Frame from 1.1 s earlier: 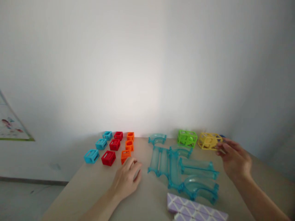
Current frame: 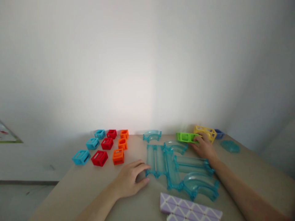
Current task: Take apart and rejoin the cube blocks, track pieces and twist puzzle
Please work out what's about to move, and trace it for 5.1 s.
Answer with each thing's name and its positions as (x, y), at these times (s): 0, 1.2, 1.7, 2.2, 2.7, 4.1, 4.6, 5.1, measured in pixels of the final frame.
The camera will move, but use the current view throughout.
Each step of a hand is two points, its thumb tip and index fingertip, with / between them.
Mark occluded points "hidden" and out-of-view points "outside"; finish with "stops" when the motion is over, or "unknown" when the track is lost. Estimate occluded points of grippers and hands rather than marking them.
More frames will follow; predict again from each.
green cube block cluster: (187, 137) (149, 187) (149, 190) (148, 178) (148, 179) (132, 181) (148, 212) (150, 215)
green cube block: hidden hidden hidden hidden hidden (137, 168) (144, 197) (144, 204)
yellow cube block: hidden hidden hidden hidden hidden (153, 165) (154, 177) (148, 181)
yellow cube block: hidden hidden hidden hidden hidden (166, 161) (159, 161) (152, 163)
yellow cube block: hidden hidden hidden hidden hidden (172, 180) (173, 171) (165, 168)
yellow cube block: (205, 133) (205, 133) (205, 133) (205, 136) (214, 136) (157, 185) (168, 187) (163, 186)
left hand: (147, 180)/(152, 169) (139, 169)/(141, 175) (142, 182)/(146, 161) (142, 165)/(146, 165) (143, 165)/(147, 165) (129, 160)/(134, 159) (147, 181)/(155, 178) (150, 181)/(156, 182)
right hand: (190, 141)/(192, 140) (156, 189)/(155, 171) (165, 188)/(161, 171) (208, 141)/(208, 130) (216, 137)/(221, 140) (184, 171)/(173, 159) (167, 177)/(165, 163) (158, 186)/(158, 167)

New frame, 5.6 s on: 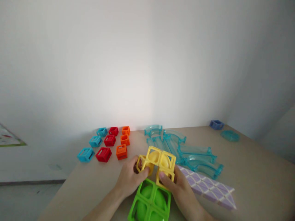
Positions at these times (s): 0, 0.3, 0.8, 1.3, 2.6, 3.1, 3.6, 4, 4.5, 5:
green cube block cluster: (151, 203) (154, 203) (155, 201) (153, 202) (161, 202) (166, 203) (164, 206) stops
green cube block: (147, 190) (149, 189) (151, 187) (152, 188) (148, 179) (133, 170) (107, 174) (107, 172) (103, 171) (103, 171)
yellow cube block: (144, 165) (143, 165) (106, 171) (83, 172) stops
yellow cube block: (154, 155) (156, 155) (158, 154) (156, 154) (153, 152) (156, 152) (153, 153) (152, 153) (147, 160) (133, 163)
yellow cube block: (168, 161) (170, 160) (172, 160) (170, 159) (167, 154) (170, 154) (167, 155) (166, 154) (161, 159) (159, 156)
yellow cube block: (165, 177) (168, 176) (170, 175) (169, 176) (167, 170) (170, 169) (169, 172) (169, 171) (164, 176) (162, 173)
left hand: (149, 169)/(145, 170) (147, 166)/(140, 170) (111, 169)/(104, 174) (87, 170)/(71, 172) (156, 176)/(150, 178) (135, 169)/(129, 172) (114, 172)/(103, 176) (111, 169)/(100, 172) (143, 160)/(143, 153) (138, 164)/(131, 168)
right hand: (161, 171)/(160, 164) (165, 168)/(163, 164) (166, 168)/(163, 165) (165, 169)/(162, 164) (166, 169)/(162, 163) (170, 167)/(166, 169) (168, 167)/(163, 165) (167, 168)/(162, 165) (163, 170)/(157, 167) (161, 170)/(160, 172)

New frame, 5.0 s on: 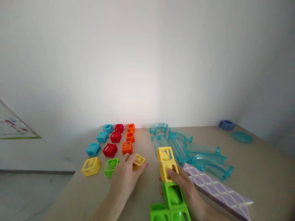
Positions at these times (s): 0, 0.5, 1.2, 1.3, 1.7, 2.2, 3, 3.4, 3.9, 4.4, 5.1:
green cube block cluster: (172, 205) (172, 205) (173, 205) (173, 205) (172, 206) (172, 206) (170, 200) (168, 191) (169, 194) (170, 213) (169, 208)
green cube block: (112, 167) (112, 167) (112, 167) (110, 161) stops
yellow cube block: (139, 160) (131, 163) (127, 162) (125, 162) (129, 163) stops
yellow cube block: (165, 155) (165, 155) (166, 155) (166, 155) (166, 155) (165, 156) (175, 148) (172, 144) (167, 145) (145, 165) (103, 184)
yellow cube block: (169, 171) (169, 172) (169, 171) (169, 171) (169, 172) (169, 172) (175, 163) (172, 159) (170, 159) (156, 181) (159, 172)
left hand: (144, 161)/(137, 165) (137, 161)/(129, 171) (130, 159)/(124, 158) (129, 159)/(122, 158) (134, 161)/(126, 159) (133, 161)/(125, 160) (165, 205)/(160, 197) (164, 188)/(160, 188) (161, 179)/(159, 186) (144, 165)/(142, 168) (110, 186)/(99, 194)
right hand: (168, 168)/(165, 171) (168, 168)/(164, 169) (168, 168)/(164, 167) (168, 168)/(164, 168) (167, 169)/(164, 169) (168, 168)/(165, 170) (175, 160)/(171, 164) (174, 163)/(169, 160) (172, 163)/(165, 161) (160, 182)/(150, 180) (163, 174)/(157, 180)

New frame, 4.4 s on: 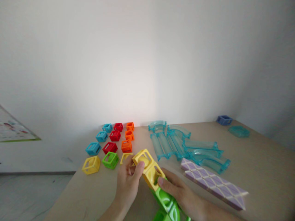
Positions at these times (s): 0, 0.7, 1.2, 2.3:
green cube block cluster: (167, 206) (167, 201) (170, 201) (168, 198)
yellow cube block: (143, 161) (104, 181) (105, 173) (105, 173)
yellow cube block: (154, 176) (157, 167) (157, 167) (76, 187)
left hand: (142, 161)/(141, 164) (110, 183)/(100, 191) (153, 172)/(148, 164) (82, 184)/(67, 191)
right hand: (158, 176)/(148, 176) (161, 169)/(156, 175) (163, 169)/(152, 170) (164, 163)/(156, 171)

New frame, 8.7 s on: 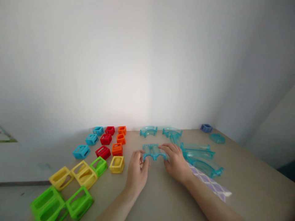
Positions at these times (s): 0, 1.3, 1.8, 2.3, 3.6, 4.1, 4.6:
straight clear blue track piece: (148, 152) (143, 153) (132, 148) (132, 145) stops
straight clear blue track piece: (159, 152) (160, 149) (140, 147) (141, 144) (140, 138) stops
left hand: (146, 158)/(146, 155) (145, 166)/(144, 158) (137, 161)/(137, 154) (140, 158)/(141, 152) (143, 161)/(145, 154) (146, 165)/(150, 165) (147, 167)/(151, 169)
right hand: (169, 159)/(159, 148) (167, 159)/(159, 153) (151, 155)/(141, 151) (152, 148)/(146, 150) (145, 147)/(140, 140) (158, 156)/(150, 150) (182, 147)/(181, 144)

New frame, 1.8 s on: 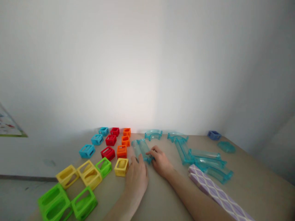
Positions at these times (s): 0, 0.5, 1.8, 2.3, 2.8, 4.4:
straight clear blue track piece: (145, 150) (146, 147) (145, 141) stops
straight clear blue track piece: (183, 152) (183, 152) (183, 152) (183, 152) (183, 147) (157, 157)
left hand: (142, 164)/(141, 157) (145, 161)/(145, 156) (148, 164)/(150, 158) (151, 169)/(155, 170) (152, 171)/(156, 174) (159, 169)/(158, 162)
right hand: (156, 160)/(146, 155) (157, 152)/(150, 153) (150, 150)/(145, 143) (163, 161)/(155, 154) (188, 153)/(187, 149) (162, 147)/(161, 143)

